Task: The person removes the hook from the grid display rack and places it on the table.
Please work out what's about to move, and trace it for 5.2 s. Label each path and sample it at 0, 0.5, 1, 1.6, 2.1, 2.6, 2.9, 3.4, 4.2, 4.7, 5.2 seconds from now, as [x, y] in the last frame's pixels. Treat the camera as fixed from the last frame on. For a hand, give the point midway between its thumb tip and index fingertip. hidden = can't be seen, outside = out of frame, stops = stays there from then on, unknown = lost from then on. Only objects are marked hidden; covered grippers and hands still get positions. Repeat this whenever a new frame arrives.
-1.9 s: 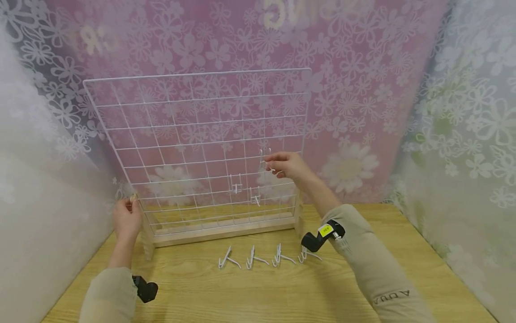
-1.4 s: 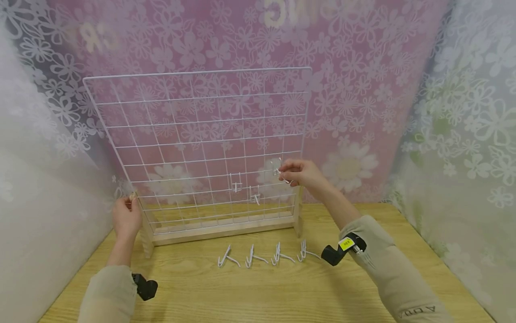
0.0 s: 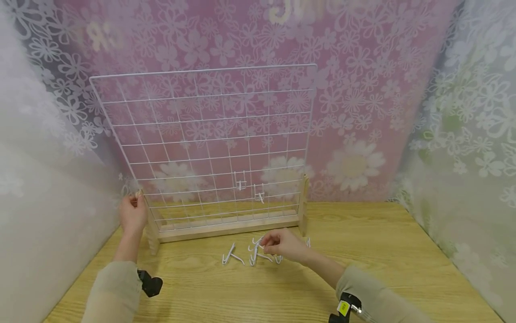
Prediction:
white metal display hook: [259, 246] [256, 255] [244, 265] [235, 278] stops
right hand: [268, 248] [266, 257] [255, 268] [246, 279] [246, 280] [252, 269] [259, 254] [271, 227] [270, 195] [264, 194] [263, 195]

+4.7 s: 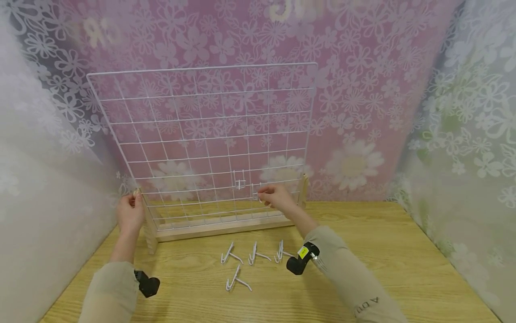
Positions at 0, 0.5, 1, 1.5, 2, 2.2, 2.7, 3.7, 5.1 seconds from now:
white metal display hook: [259, 194] [258, 195] [258, 194] [256, 195] [260, 210] [263, 220] [260, 246] [263, 273] [264, 277]
right hand: [263, 193] [262, 194] [264, 192] [264, 197] [268, 212] [271, 222] [272, 248] [272, 274] [273, 276]

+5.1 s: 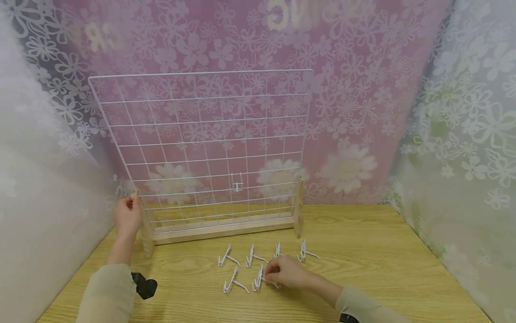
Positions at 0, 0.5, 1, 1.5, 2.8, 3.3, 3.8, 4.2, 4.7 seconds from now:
right hand: [270, 277] [271, 255] [269, 234] [262, 212] [245, 185] [240, 185] stops

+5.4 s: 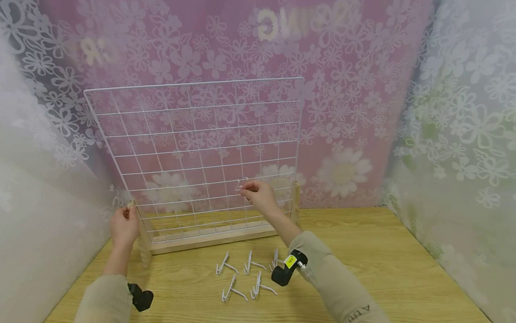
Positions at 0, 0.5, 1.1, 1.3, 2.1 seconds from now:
white metal display hook: [241, 188] [252, 191] [270, 201] [273, 207] [286, 243]
right hand: [247, 190] [259, 195] [278, 204] [281, 210] [295, 243]

